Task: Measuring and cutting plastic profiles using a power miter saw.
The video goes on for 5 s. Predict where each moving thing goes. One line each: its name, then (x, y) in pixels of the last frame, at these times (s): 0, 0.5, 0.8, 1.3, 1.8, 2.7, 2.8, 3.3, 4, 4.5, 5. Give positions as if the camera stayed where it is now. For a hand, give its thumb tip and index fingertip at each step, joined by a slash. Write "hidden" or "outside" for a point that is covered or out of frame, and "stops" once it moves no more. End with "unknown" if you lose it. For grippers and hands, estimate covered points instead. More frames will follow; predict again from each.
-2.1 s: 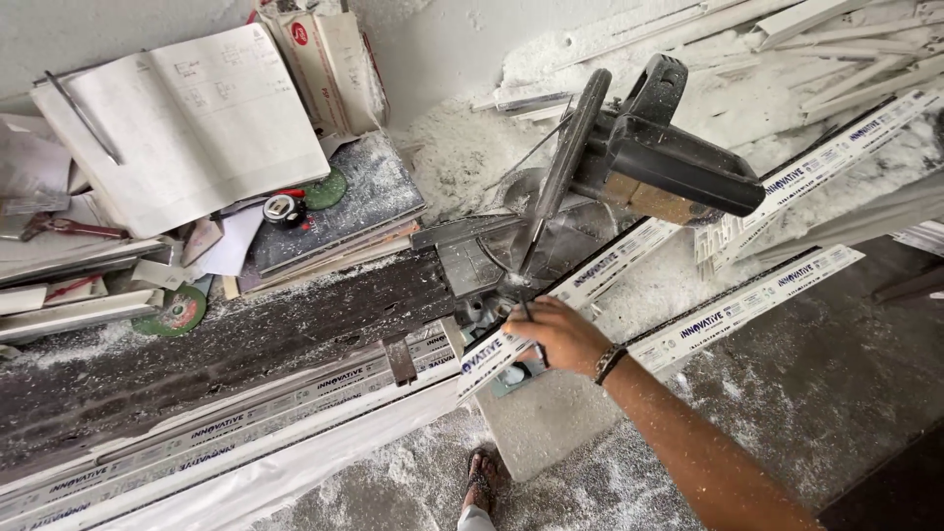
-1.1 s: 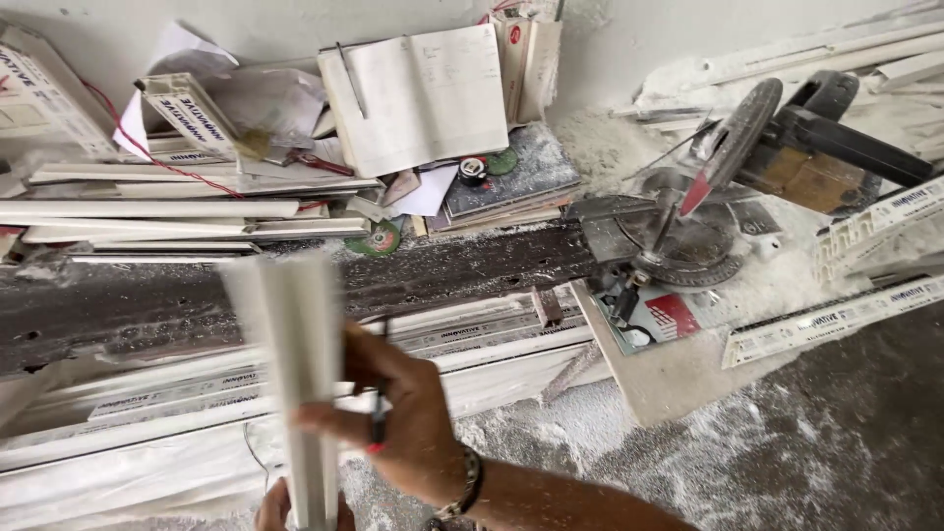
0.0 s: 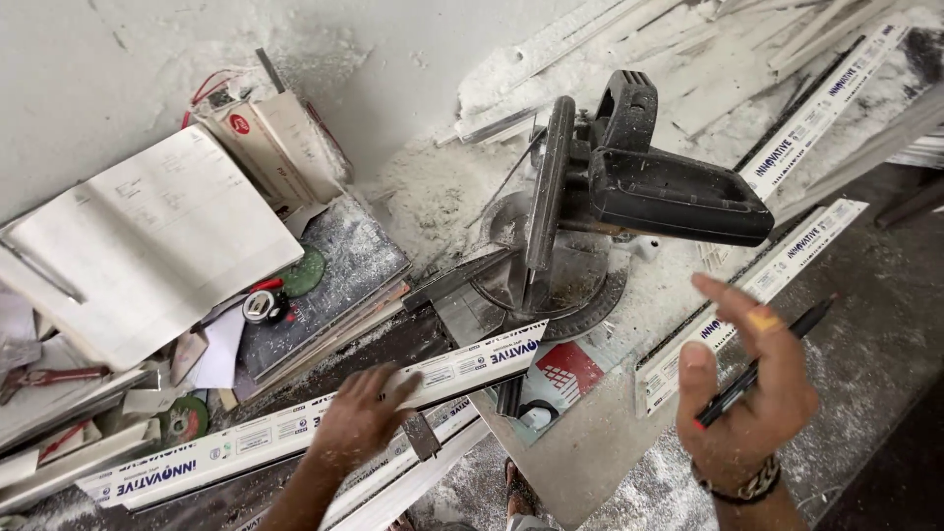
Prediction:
white plastic profile with INNOVATIVE film: (317, 420) (318, 383) (326, 372) (322, 375) (334, 367) (330, 367) (329, 367) (328, 367) (332, 366) stops
black marker with red end: (760, 366) (611, 195) (613, 195) (607, 220) (607, 229) (595, 234) (593, 234) (599, 231) (598, 239) (601, 243) (597, 248)
left hand: (412, 410)/(419, 374) (448, 324)/(455, 310) (453, 314)/(458, 305) (461, 319)/(477, 292) (468, 304)/(480, 288) stops
right hand: (695, 336)/(716, 294) (563, 183)/(614, 160) (567, 182)/(608, 170) (569, 197)/(604, 182) (573, 205)/(604, 198) (566, 205)/(592, 193) (566, 206)/(589, 195) (573, 203)/(593, 192) (574, 210)/(594, 197) (577, 213)/(597, 203) (573, 217)/(593, 205)

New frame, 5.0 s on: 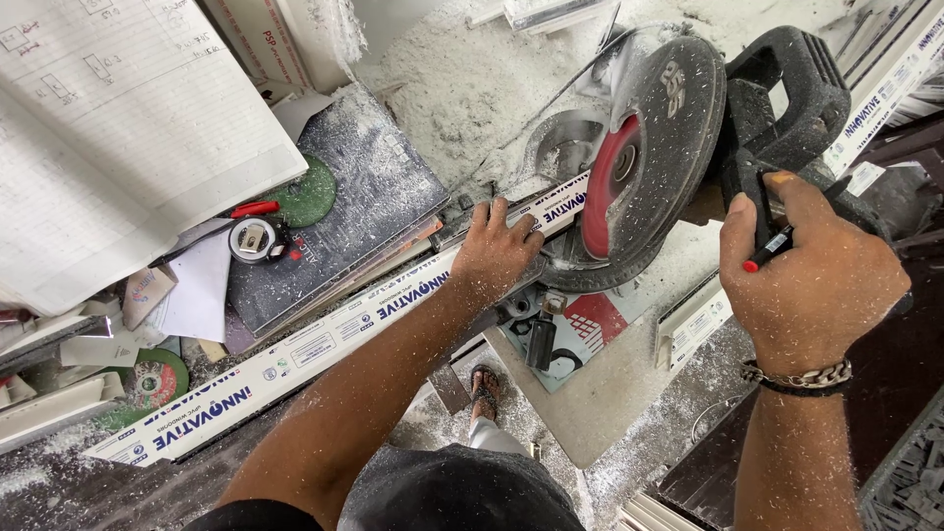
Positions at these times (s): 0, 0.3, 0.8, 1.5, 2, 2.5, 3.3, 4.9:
white plastic profile with INNOVATIVE film: (351, 322) (353, 321) (353, 322) (357, 322) (357, 318) (363, 318) (350, 326) (175, 446)
power miter saw with red guard: (667, 150) (666, 152) (665, 152) (655, 162) (651, 160) (646, 162) (695, 123) hidden
black marker with red end: (773, 246) (769, 249) (758, 261) (725, 285) (715, 287) (704, 291) (878, 159) hidden
left hand: (517, 256)/(533, 235) (517, 256)/(534, 234) (518, 258)/(534, 234) (520, 255)/(536, 232) (520, 254)/(535, 231) (520, 254)/(532, 231) (387, 320)/(404, 286) unknown
right hand: (745, 198)/(779, 186) (745, 203)/(776, 190) (735, 211)/(768, 200) (711, 239)/(741, 222) (702, 241)/(730, 222) (687, 248)/(716, 230) (817, 152)/(822, 122) unknown

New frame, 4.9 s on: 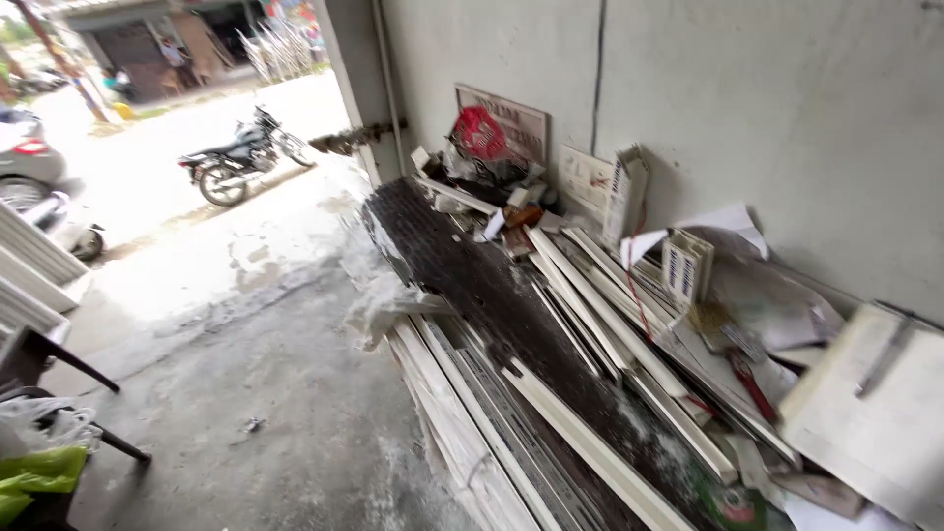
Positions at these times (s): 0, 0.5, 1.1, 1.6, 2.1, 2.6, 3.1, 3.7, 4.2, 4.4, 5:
white plastic profile with INNOVATIVE film: (605, 457) (605, 457) (605, 457) (605, 457) (667, 494) (660, 461) (664, 465) (656, 459) (657, 476) (654, 477) (656, 465)

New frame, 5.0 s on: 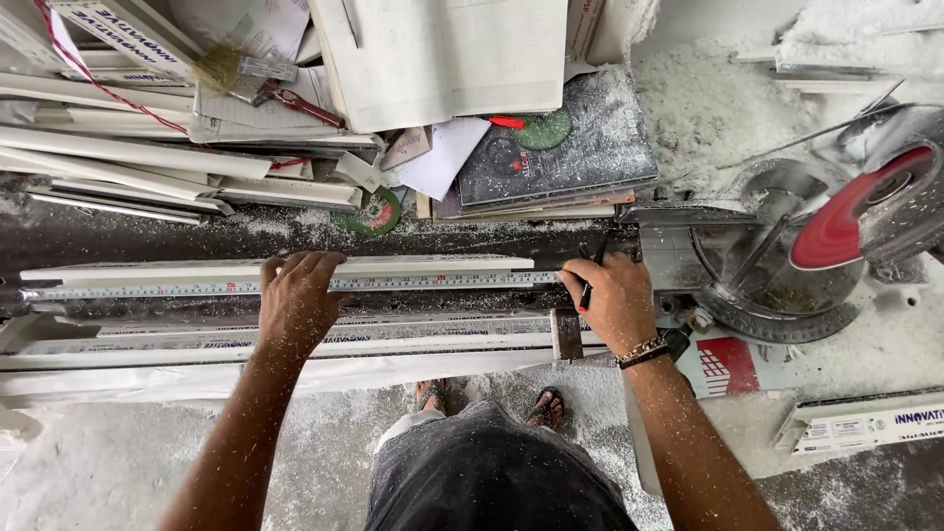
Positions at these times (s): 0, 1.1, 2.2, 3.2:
white plastic profile with INNOVATIVE film: (280, 271) (281, 276) (463, 302) (466, 303)
black marker with red end: (593, 271) (598, 277) (515, 290) (510, 307)
round black tape measure: (594, 280) (589, 288) (551, 145) (551, 145)
left hand: (354, 299)/(343, 258) (308, 300)/(318, 273) (457, 323)/(441, 290) (455, 321)/(442, 287)
right hand: (562, 276)/(569, 269) (558, 283)/(569, 270) (500, 274)/(494, 254) (489, 292)/(487, 288)

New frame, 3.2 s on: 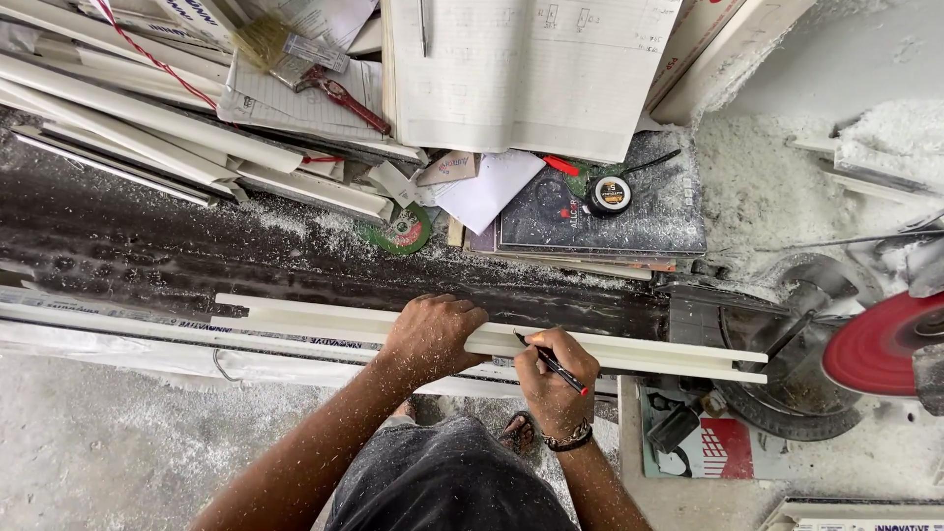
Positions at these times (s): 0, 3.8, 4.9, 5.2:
white plastic profile with INNOVATIVE film: (494, 339) outside outside outside
white plastic profile with INNOVATIVE film: (870, 521) (870, 521) outside outside
black marker with red end: (553, 364) outside outside outside
right hand: (533, 344)/(532, 340) outside outside outside

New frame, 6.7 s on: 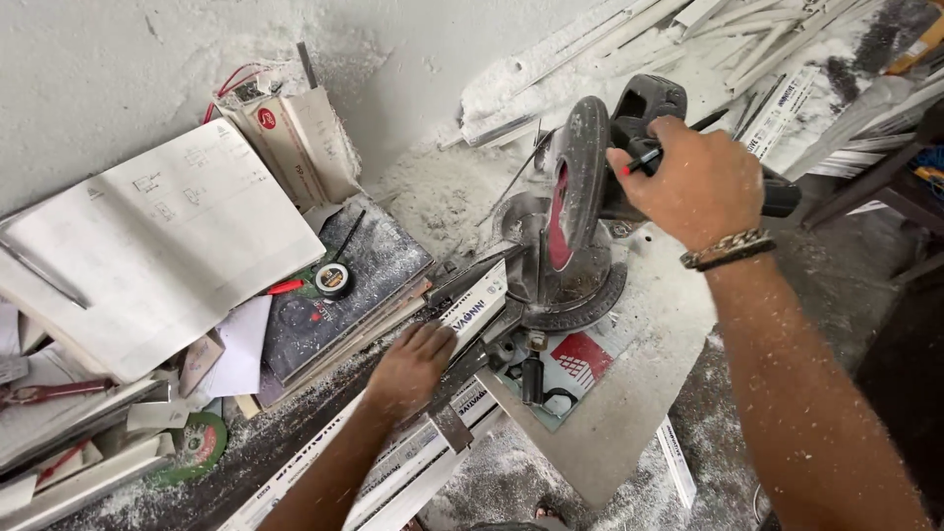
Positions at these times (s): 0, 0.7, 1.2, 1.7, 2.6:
white plastic profile with INNOVATIVE film: (361, 413) (344, 389) (339, 396) (344, 390) (349, 386)
black marker with red end: (656, 152) (638, 185) (634, 195) (634, 199) (627, 209)
left hand: (432, 372)/(454, 336) (474, 312)/(489, 287) (484, 298)/(495, 283) stops
right hand: (615, 157)/(661, 136) (602, 180)/(632, 164) (601, 186)/(631, 171) (603, 192)/(631, 172) (603, 191)/(627, 179)

